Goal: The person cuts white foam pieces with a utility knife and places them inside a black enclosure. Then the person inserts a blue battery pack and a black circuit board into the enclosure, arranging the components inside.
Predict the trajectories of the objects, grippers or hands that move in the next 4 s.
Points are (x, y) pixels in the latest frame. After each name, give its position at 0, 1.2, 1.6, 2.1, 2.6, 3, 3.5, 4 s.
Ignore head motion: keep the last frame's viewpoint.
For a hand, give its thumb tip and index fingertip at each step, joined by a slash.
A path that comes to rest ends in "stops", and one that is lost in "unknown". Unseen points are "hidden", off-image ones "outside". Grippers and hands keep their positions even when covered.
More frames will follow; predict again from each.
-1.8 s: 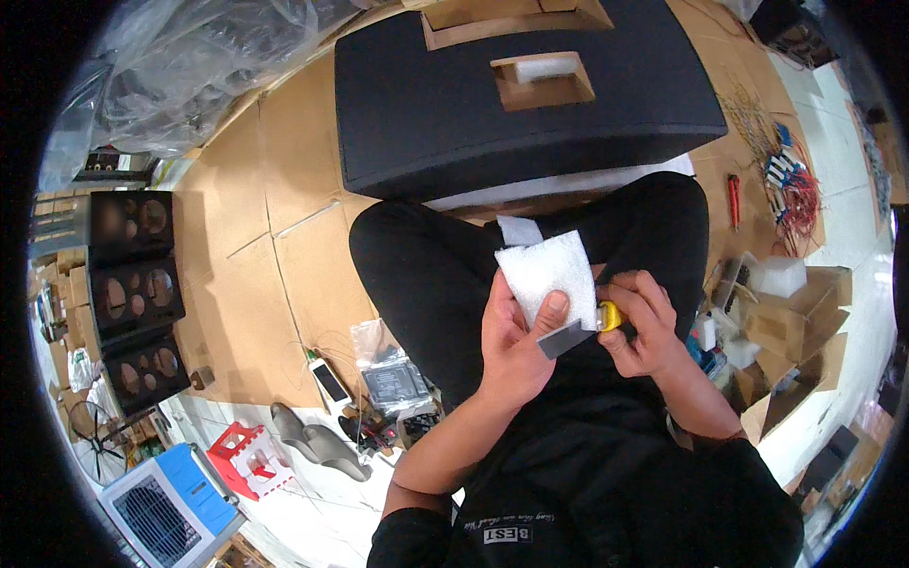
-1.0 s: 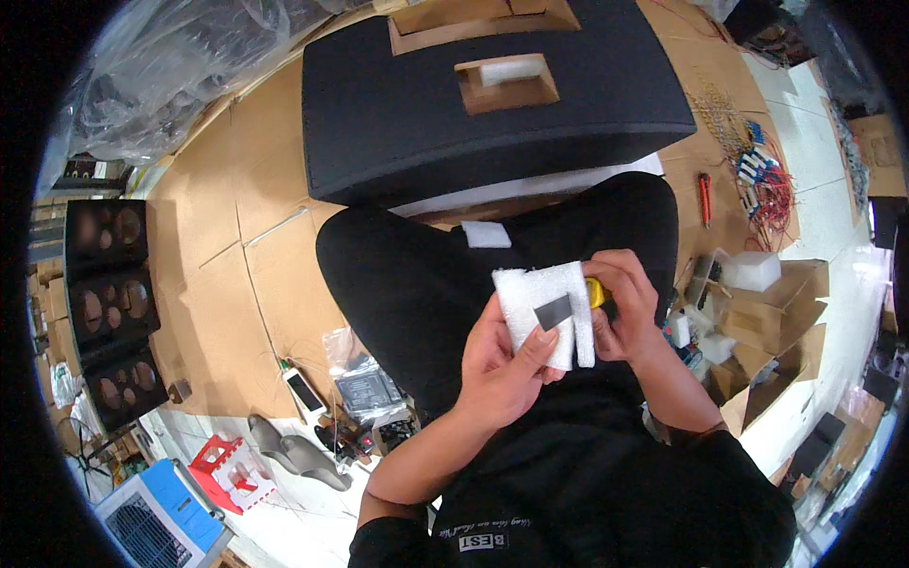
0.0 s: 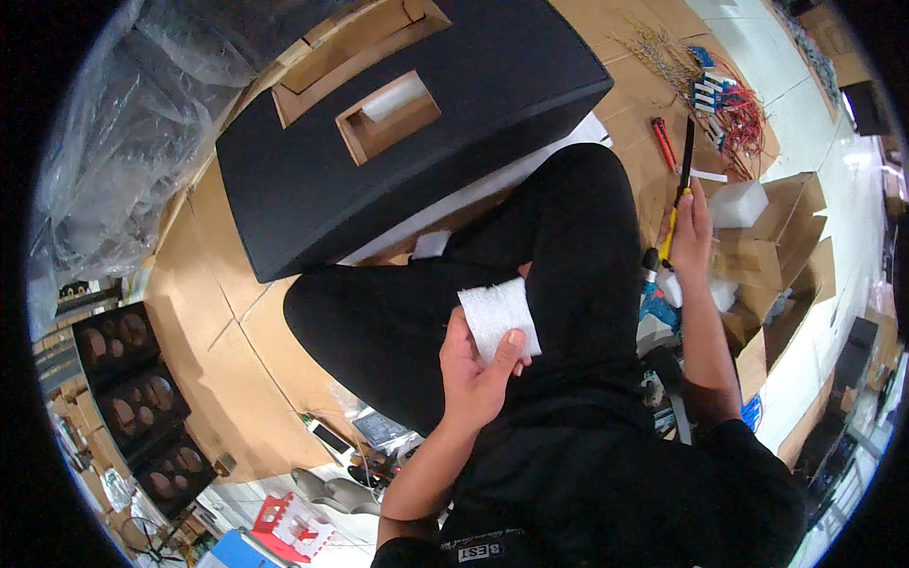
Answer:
small white foam piece: (498, 317) (349, 152) (344, 137) (339, 132) (333, 142) (330, 142) (307, 147) (330, 138)
yellow utility knife: (680, 199) (643, 234) (638, 239) (636, 245) (663, 232) (671, 226) (643, 219) (636, 225)
left hand: (509, 327)/(497, 304) (338, 146)/(308, 130) (350, 152)/(298, 95) (348, 142)/(308, 86) (346, 133)/(289, 106) (339, 136)/(287, 113) (314, 140)/(269, 118) (338, 131)/(294, 108)
right hand: (675, 200)/(679, 180) (638, 239)/(644, 225) (635, 241)/(640, 231) (631, 246)/(637, 244) (658, 222)/(647, 222) (636, 242)/(659, 209) (607, 226)/(606, 224) (632, 258)/(635, 253)

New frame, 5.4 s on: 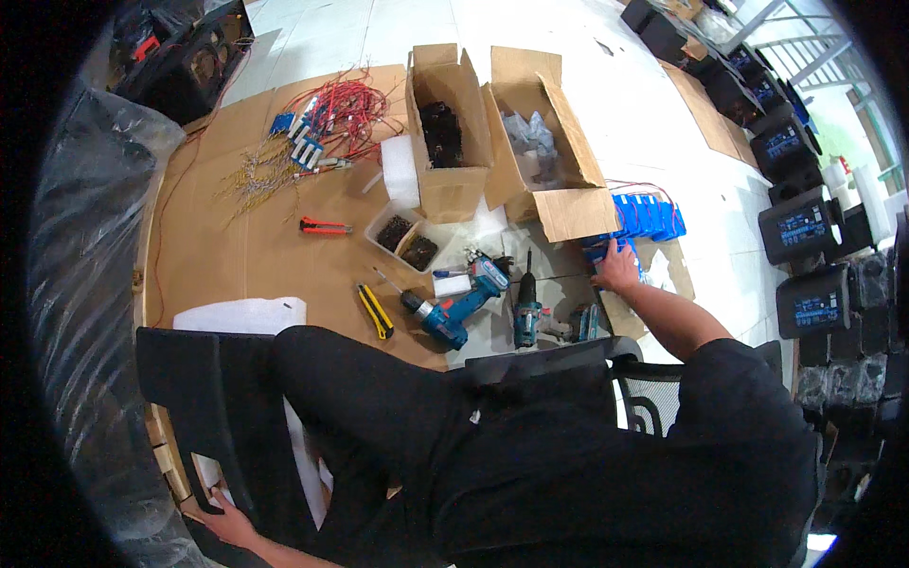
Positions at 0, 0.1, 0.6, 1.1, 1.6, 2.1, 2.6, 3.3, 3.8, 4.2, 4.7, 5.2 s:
blue battery pack with red and black lead: (602, 254) (602, 254) (606, 259) (591, 263) (374, 395) (377, 543) (387, 529) (396, 547) outside outside (429, 567) (426, 560)
left hand: (207, 489)/(185, 505) (210, 486)/(190, 503) (215, 485)/(193, 496) (224, 483)/(199, 502) (322, 507)/(323, 481) (432, 538)/(341, 494) (426, 513)/(371, 492) (436, 530)/(394, 524) outside outside outside outside
right hand: (594, 274)/(613, 243) (601, 276)/(620, 239) (609, 276)/(611, 237) (584, 278)/(579, 230) (424, 397)/(364, 310) (424, 523)/(356, 505) (335, 494)/(351, 495) (234, 280)/(233, 293) (226, 465)/(223, 446) (218, 458)/(212, 438) (212, 469)/(221, 462) (219, 472)/(223, 472)

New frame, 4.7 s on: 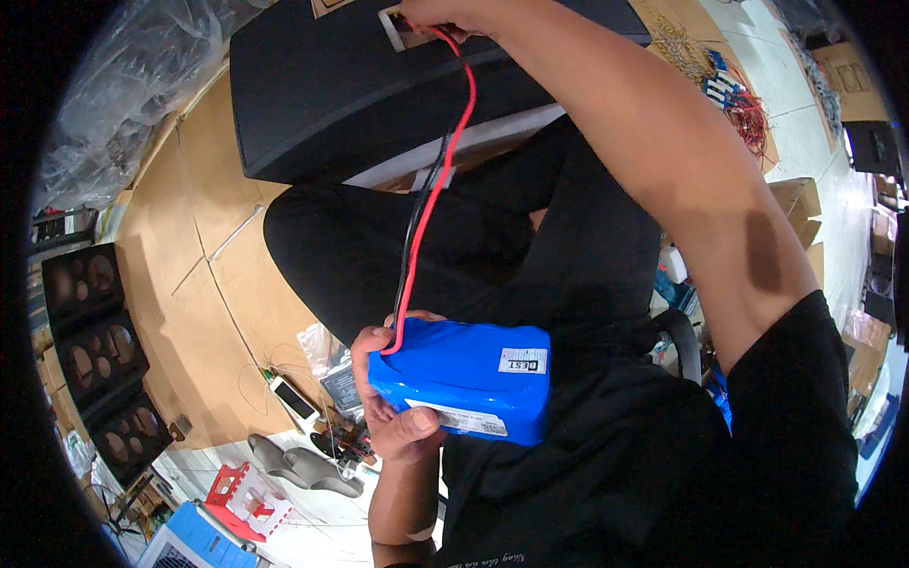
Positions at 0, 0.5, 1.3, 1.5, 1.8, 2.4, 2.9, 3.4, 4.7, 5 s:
blue battery pack with red and black lead: (462, 381) (456, 368) (476, 335) (502, 309) (491, 272) (450, 120) (442, 61) (464, 59) (498, 51) (502, 58)
left hand: (433, 423)/(376, 321) (421, 406)/(379, 310) (443, 361)/(408, 274) (465, 326)/(435, 250) (451, 268)/(431, 221) (425, 106)/(376, 103) (410, 47)/(367, 58) outside/(362, 7) outside outside
right hand: (401, 24)/(420, 34) (390, 35)/(400, 39) (386, 13)/(411, 16) outside (398, 15)/(408, 11) outside outside (483, 52)/(417, 4) (485, 37)/(414, 7) (498, 52)/(423, 17)

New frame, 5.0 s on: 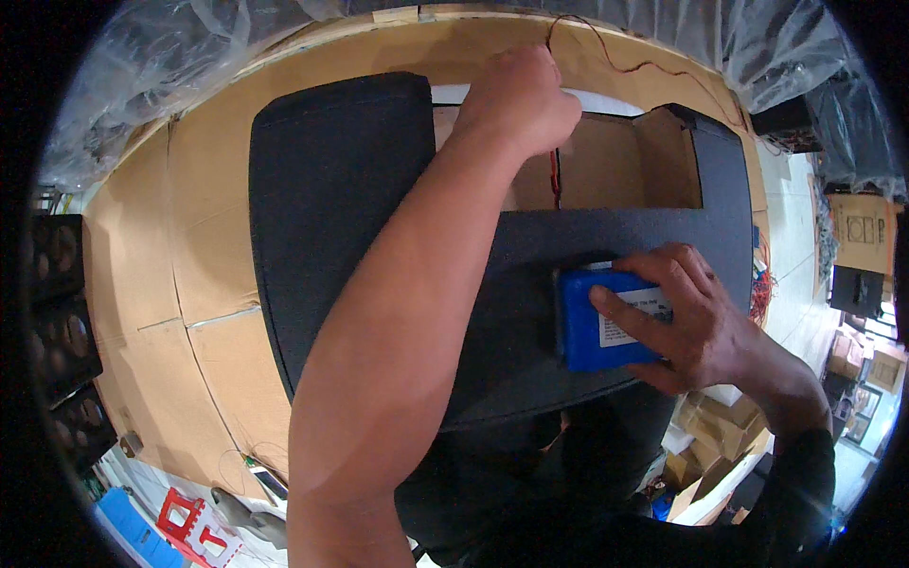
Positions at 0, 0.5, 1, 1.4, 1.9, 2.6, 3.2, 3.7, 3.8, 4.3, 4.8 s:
blue battery pack with red and black lead: (621, 317) (592, 324) (534, 315) (629, 278) (656, 288) (584, 299) (589, 294) (590, 281) (598, 283) (604, 292) (581, 276)
left hand: (556, 98)/(539, 89) (556, 97)/(541, 90) (536, 96)/(516, 86) (540, 95)/(522, 88) (371, 117)/(330, 82) (542, 371)/(548, 308) (532, 360)/(539, 302) (539, 361)/(557, 289) (544, 354)/(558, 283) (539, 355)/(557, 288) (547, 356)/(567, 277)
right hand: (639, 363)/(598, 297) (607, 368)/(584, 311) (526, 366)/(522, 193) (475, 263)/(506, 188) (507, 223)/(536, 150) (536, 193)/(553, 150) (533, 254)/(532, 155) (498, 164)/(521, 140) (503, 155)/(525, 138) (530, 166)/(534, 155) (494, 154)/(498, 140)

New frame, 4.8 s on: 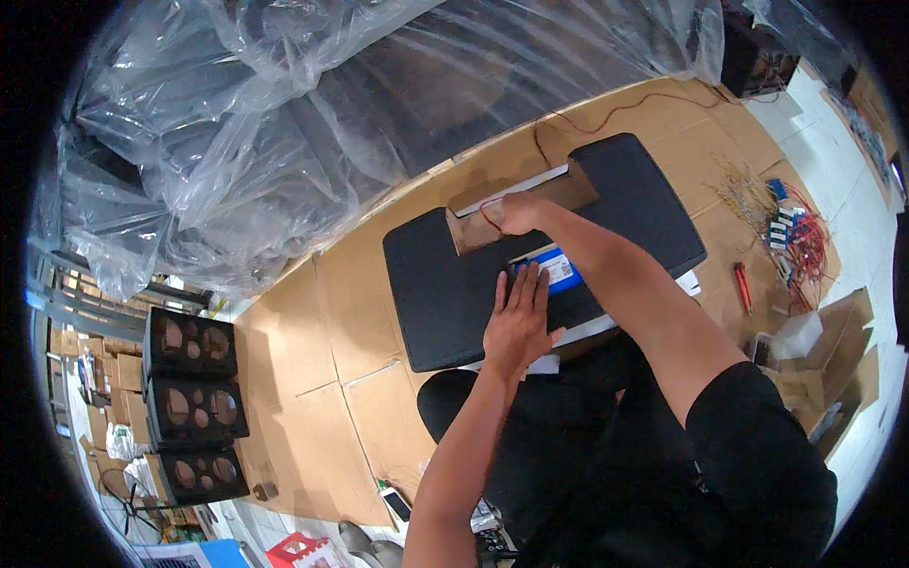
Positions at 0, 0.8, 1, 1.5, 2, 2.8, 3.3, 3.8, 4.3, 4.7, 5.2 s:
blue battery pack with red and black lead: (552, 270) (572, 265) (554, 273) stops
left hand: (562, 329)/(544, 272) (570, 327)/(554, 269) (540, 328)/(523, 264) (525, 325)/(516, 258) (515, 320)/(511, 259) unknown
right hand: (507, 228)/(511, 220) (495, 221)/(487, 209) (476, 203)/(476, 198) (671, 373)/(684, 345) (670, 365)/(682, 337) (672, 367)/(684, 338) (676, 365)/(686, 336) (685, 366)/(695, 337) (681, 365)/(692, 337) (679, 364)/(687, 337) (716, 361)/(717, 355)

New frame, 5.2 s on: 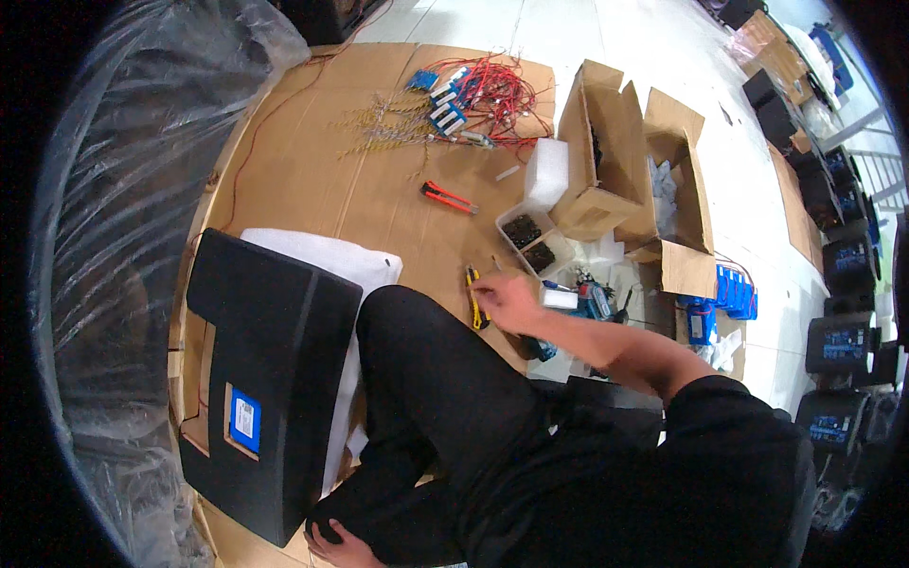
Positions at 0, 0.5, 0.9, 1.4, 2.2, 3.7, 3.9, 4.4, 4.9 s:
large white foam block: (547, 173) (547, 173) (547, 173) (547, 173) (527, 140) (208, 409) (209, 407) (214, 397) (213, 418)
left hand: (330, 516)/(314, 523) (328, 520)/(313, 523) (326, 520)/(311, 521) (327, 521)/(313, 523) (359, 501)/(337, 497) (243, 438)/(203, 428) (247, 437)/(206, 426) (262, 434)/(212, 416) (231, 457)/(172, 431)
right hand: (479, 296)/(477, 288) (569, 277)/(570, 275) (596, 271)/(598, 265) (561, 265)/(562, 255) (547, 164)/(540, 103) (419, 410)/(392, 381) stops

